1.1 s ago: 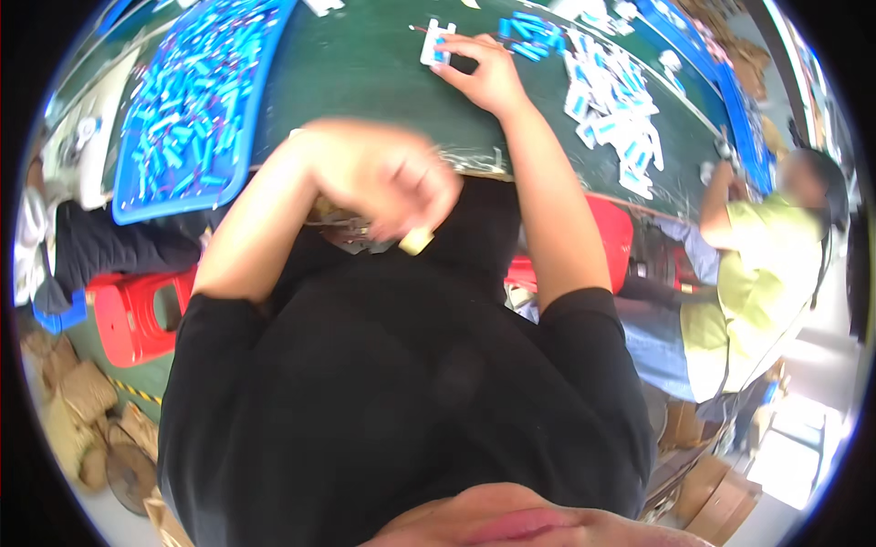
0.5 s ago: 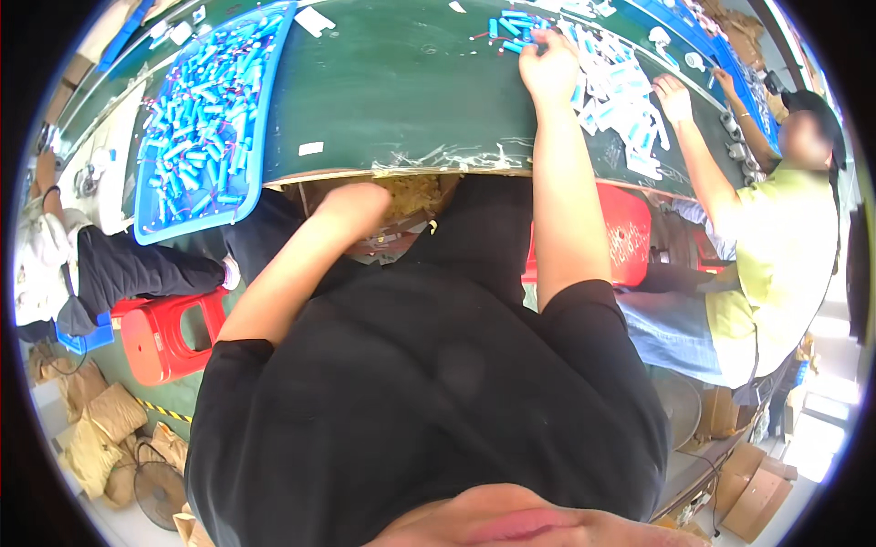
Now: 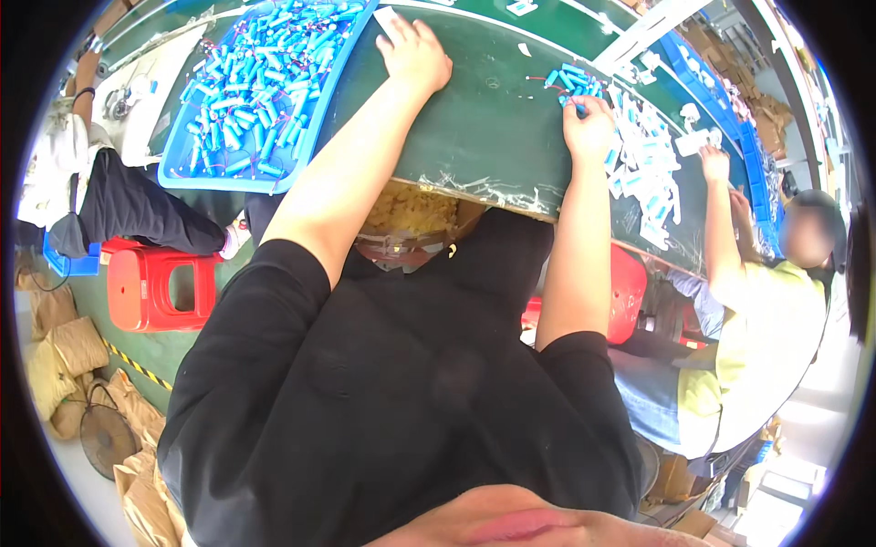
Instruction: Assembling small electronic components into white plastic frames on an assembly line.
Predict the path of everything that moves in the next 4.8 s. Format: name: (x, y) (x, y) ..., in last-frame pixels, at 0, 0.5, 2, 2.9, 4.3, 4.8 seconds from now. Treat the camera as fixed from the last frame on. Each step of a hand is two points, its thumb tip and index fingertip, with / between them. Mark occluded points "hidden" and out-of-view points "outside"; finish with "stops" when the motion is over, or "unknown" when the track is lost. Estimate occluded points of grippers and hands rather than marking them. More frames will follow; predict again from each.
white plastic frame: (387, 22) (490, 58) (498, 108) (503, 100) hidden (625, 109)
blue battery with wires: (572, 104) (554, 116) (546, 116) (540, 112) hidden (619, 118)
left hand: (443, 55)/(416, 23) (468, 81)/(484, 65) (485, 99)/(490, 97) (481, 100)/(493, 92) (510, 117)/(511, 120) (391, 215)/(396, 213)
right hand: (564, 104)/(567, 100) (557, 105)/(561, 100) (543, 114)/(544, 100) (533, 115)/(537, 101) (511, 133)/(506, 109) (599, 106)/(617, 98)

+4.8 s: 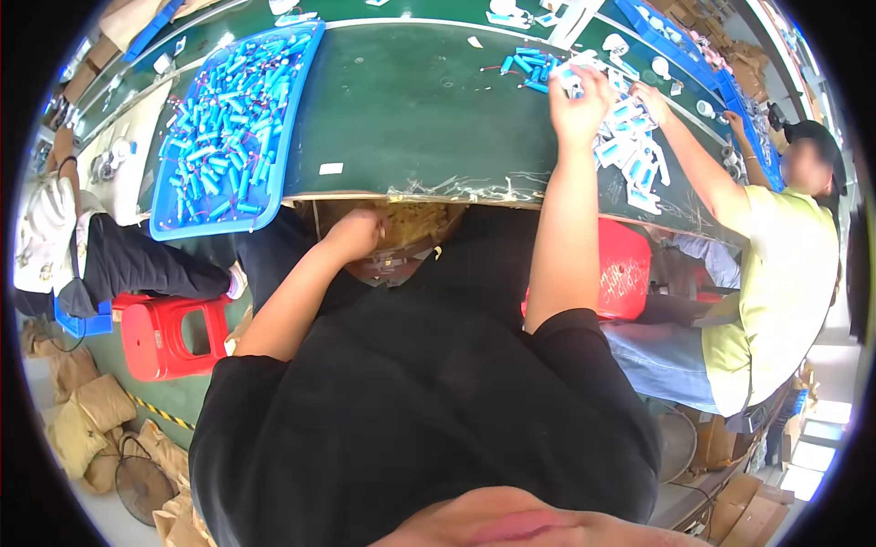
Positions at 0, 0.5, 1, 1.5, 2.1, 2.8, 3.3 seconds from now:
left hand: (375, 231)/(379, 228) (425, 252)/(446, 238) (410, 218)/(410, 209) (254, 263)/(271, 253) (269, 402)/(229, 384) (280, 369)/(255, 363) (344, 254)/(326, 239)
right hand: (552, 79)/(568, 67) (541, 78)/(542, 70) (546, 79)/(540, 77) (561, 76)/(556, 71) (548, 77)/(543, 74) (524, 307)/(527, 300) (501, 355)/(504, 351)

